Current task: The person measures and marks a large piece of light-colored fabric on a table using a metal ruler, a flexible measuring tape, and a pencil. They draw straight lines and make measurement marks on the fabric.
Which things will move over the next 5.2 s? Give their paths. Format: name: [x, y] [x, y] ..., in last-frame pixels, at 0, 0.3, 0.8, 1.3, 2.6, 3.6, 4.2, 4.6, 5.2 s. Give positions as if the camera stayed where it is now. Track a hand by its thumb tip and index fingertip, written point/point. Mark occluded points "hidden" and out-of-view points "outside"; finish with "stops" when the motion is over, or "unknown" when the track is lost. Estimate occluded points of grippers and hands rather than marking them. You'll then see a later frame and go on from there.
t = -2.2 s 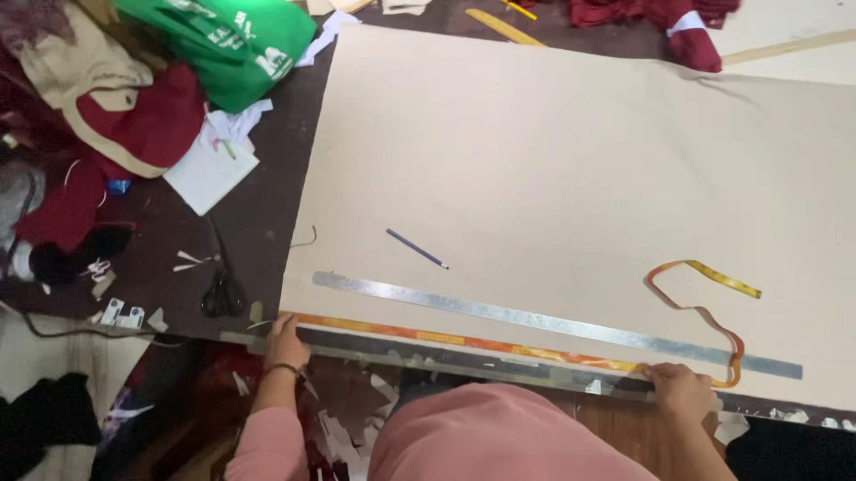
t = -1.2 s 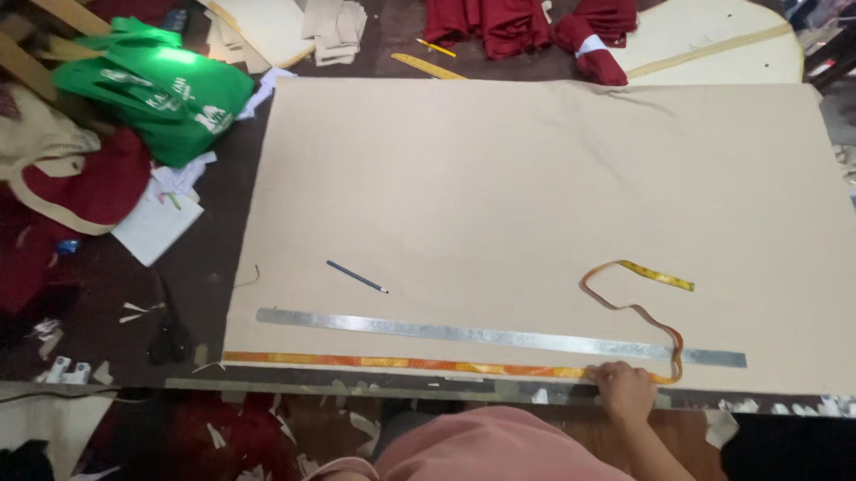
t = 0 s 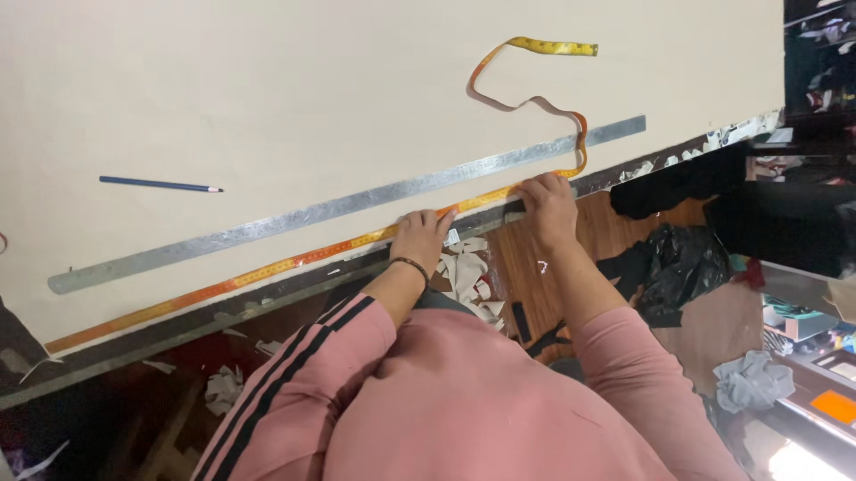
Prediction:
yellow-orange measuring tape: [401, 228] [396, 231] [401, 231] [380, 260] [389, 233] [392, 227] [397, 226] [400, 228] [412, 211]
blue pencil: [160, 183] [160, 183] [160, 183] [186, 193] [530, 245] [508, 245] [522, 241] [498, 212] [491, 196]
left hand: [443, 239]/[460, 211] [436, 242]/[456, 215] [447, 235]/[460, 210] [416, 204]/[406, 194] [454, 236]/[460, 224] [451, 245]/[451, 232] [451, 245]/[454, 234] [456, 243]/[460, 235] [447, 249]/[444, 231]
right hand: [516, 198]/[520, 196] [522, 201]/[521, 199] [520, 203]/[517, 199] [221, 212]/[227, 199] [513, 226]/[507, 207] [496, 231]/[496, 224] [504, 228]/[504, 226] [510, 219]/[500, 202] [495, 215]/[491, 196]

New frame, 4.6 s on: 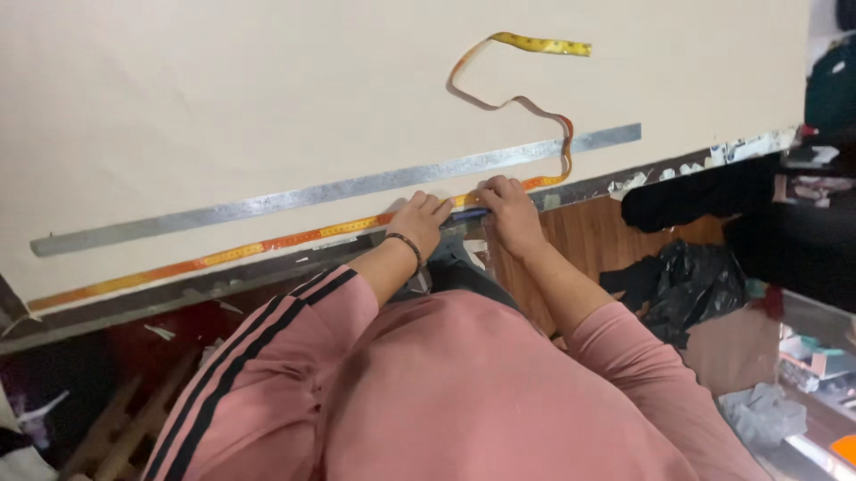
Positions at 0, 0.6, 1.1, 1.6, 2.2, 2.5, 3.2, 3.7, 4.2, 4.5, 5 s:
yellow-orange measuring tape: [385, 219] [400, 202] [371, 168] [424, 9] outside stops
long metal ruler: [358, 186] [358, 186] [358, 186] [358, 186] [328, 201] [333, 230] [317, 227] [306, 227] [307, 229] [322, 227] [316, 230]
blue pencil: [473, 212] [466, 194] [498, 129] [571, 65] [508, 202] [484, 223] [466, 225] [504, 228] [493, 227] stops
left hand: [426, 240]/[433, 232] [412, 245]/[411, 226] [257, 202]/[237, 217] [166, 119]/[130, 106] [308, 231]/[288, 200] [267, 274]/[235, 249] [204, 288]/[177, 268] [190, 299]/[159, 278] [161, 306]/[139, 283] [173, 300]/[149, 281] [126, 310]/[101, 295]
right hand: [486, 221]/[476, 202] [467, 215]/[467, 195] [502, 164]/[499, 165] [568, 87]/[565, 74] [532, 202]/[507, 178] [503, 232]/[484, 205] [493, 235]/[466, 206] [521, 235]/[508, 212] [514, 234]/[494, 203] [519, 235]/[492, 202] [523, 234]/[496, 199]

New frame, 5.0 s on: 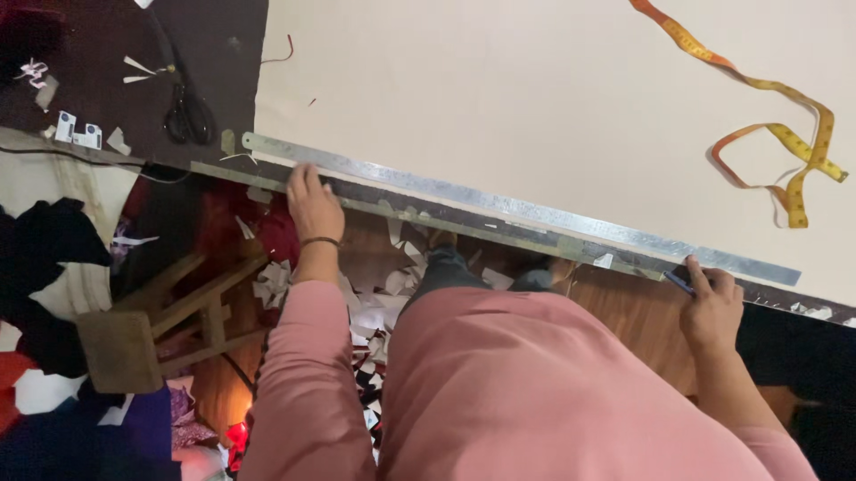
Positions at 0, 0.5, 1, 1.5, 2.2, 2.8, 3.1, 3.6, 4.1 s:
long metal ruler: [508, 207] [502, 203] [500, 201] [496, 202] [492, 201] [500, 194] [491, 194] stops
blue pencil: [681, 282] [690, 280] [689, 279] [684, 276] [709, 277] [414, 211] [399, 210] [410, 197] [412, 197]
left hand: [329, 194]/[317, 171] [268, 154]/[281, 121] [252, 174]/[270, 143] [244, 180]/[259, 148] [243, 166]/[264, 151] [275, 174]/[275, 165] [275, 167]/[265, 162] [277, 169]/[266, 164] [276, 160]/[265, 162]
right hand: [700, 301]/[692, 258] [705, 304]/[692, 260] [699, 293]/[691, 262] [695, 293]/[687, 255] [706, 292]/[702, 258] [405, 204]/[405, 198] [394, 198]/[392, 193] [394, 187]/[402, 186] [397, 191]/[405, 189]

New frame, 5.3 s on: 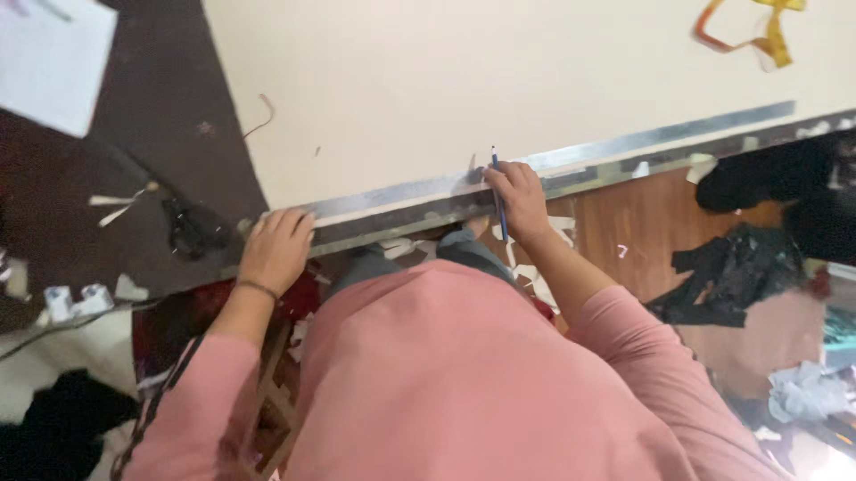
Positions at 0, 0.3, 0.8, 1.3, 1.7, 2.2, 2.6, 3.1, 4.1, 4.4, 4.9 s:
long metal ruler: [542, 162] [521, 169] [519, 167] [527, 165] [515, 166] [548, 160] [529, 166] [533, 164] [550, 164] stops
blue pencil: [499, 196] [587, 194] [582, 192] [583, 195] [584, 192] [404, 219] [317, 232] [347, 225] [466, 195] [496, 187] [612, 159]
left hand: [313, 242]/[310, 231] [305, 256]/[302, 230] [302, 256]/[300, 231] [305, 253]/[301, 231] [294, 258]/[298, 232] [282, 231]/[298, 225] [275, 229]/[284, 224] [297, 230]/[282, 230] [314, 238]/[340, 216] [319, 239]/[352, 214] [297, 250]/[349, 214]
right hand: [496, 192]/[491, 182] [581, 191]/[585, 173] [577, 190]/[582, 172] [574, 192]/[583, 171] [572, 191]/[583, 170] [383, 228]/[379, 224] [308, 245]/[306, 233] [338, 237]/[335, 228] [456, 207]/[452, 198] [484, 198]/[482, 189] [602, 169]/[599, 168]

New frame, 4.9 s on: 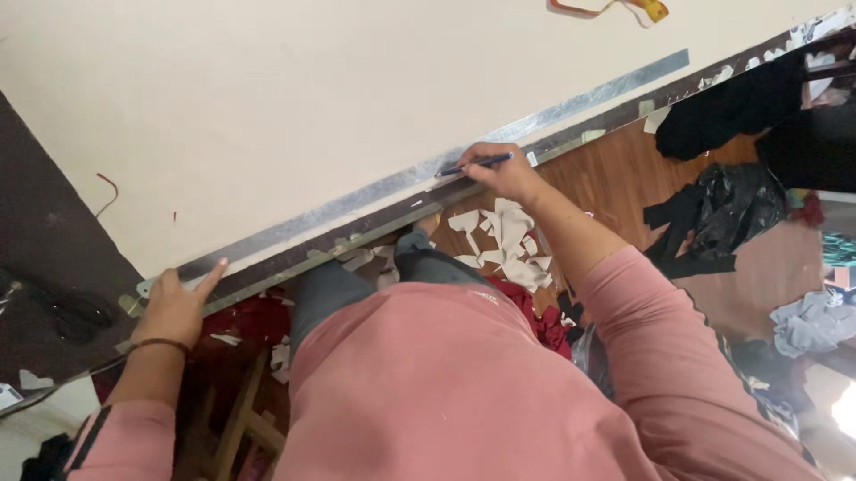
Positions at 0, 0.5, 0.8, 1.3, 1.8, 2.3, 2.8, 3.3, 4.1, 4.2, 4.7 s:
yellow-orange measuring tape: [613, 8] [613, 8] [613, 8] [613, 8] [613, 8] [613, 8] [613, 8] [613, 8] [613, 8] [613, 8] outside
blue pencil: [475, 164] [570, 124] [594, 115] [583, 121] [604, 114] [617, 106] [581, 78] [608, 88] outside outside outside
left hand: [171, 321]/[226, 270] [168, 321]/[226, 274] [180, 307]/[228, 271] [484, 180]/[500, 161] [500, 176]/[516, 155] [495, 180]/[514, 155] [430, 208]/[439, 188] [349, 239]/[354, 211] [366, 226]/[365, 207] [368, 223]/[369, 203] [327, 189]/[333, 173]
right hand: [467, 177]/[465, 176] [553, 131]/[551, 133] [584, 122]/[578, 125] [568, 133]/[560, 130] [583, 125]/[579, 119] [595, 120]/[592, 116] [574, 85]/[568, 75] [594, 90]/[598, 87] outside outside outside

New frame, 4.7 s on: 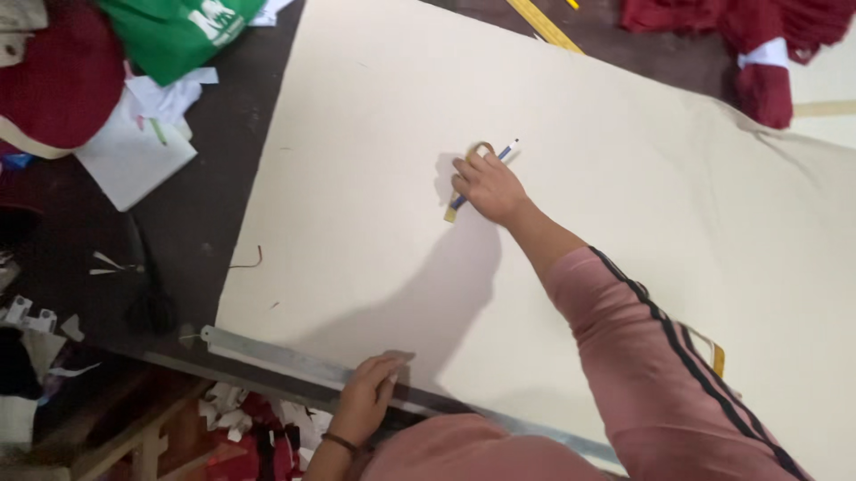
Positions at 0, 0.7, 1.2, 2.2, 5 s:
yellow-orange measuring tape: [484, 150] [543, 200] [548, 198] [530, 136] [600, 146]
blue pencil: [484, 174] [520, 123] [544, 57] [493, 32] [735, 187]
yellow L-square ruler: [546, 27] [546, 27] [546, 7] [577, 14] [577, 14]
left hand: [394, 382]/[406, 369] [394, 119]/[392, 123] [386, 123]/[380, 132] [349, 21]/[332, 8] [356, 27]/[339, 3]
right hand: [467, 187]/[464, 189] [508, 129]/[505, 122] [529, 46]/[542, 28] [487, 49]/[490, 45] [704, 205]/[713, 193]

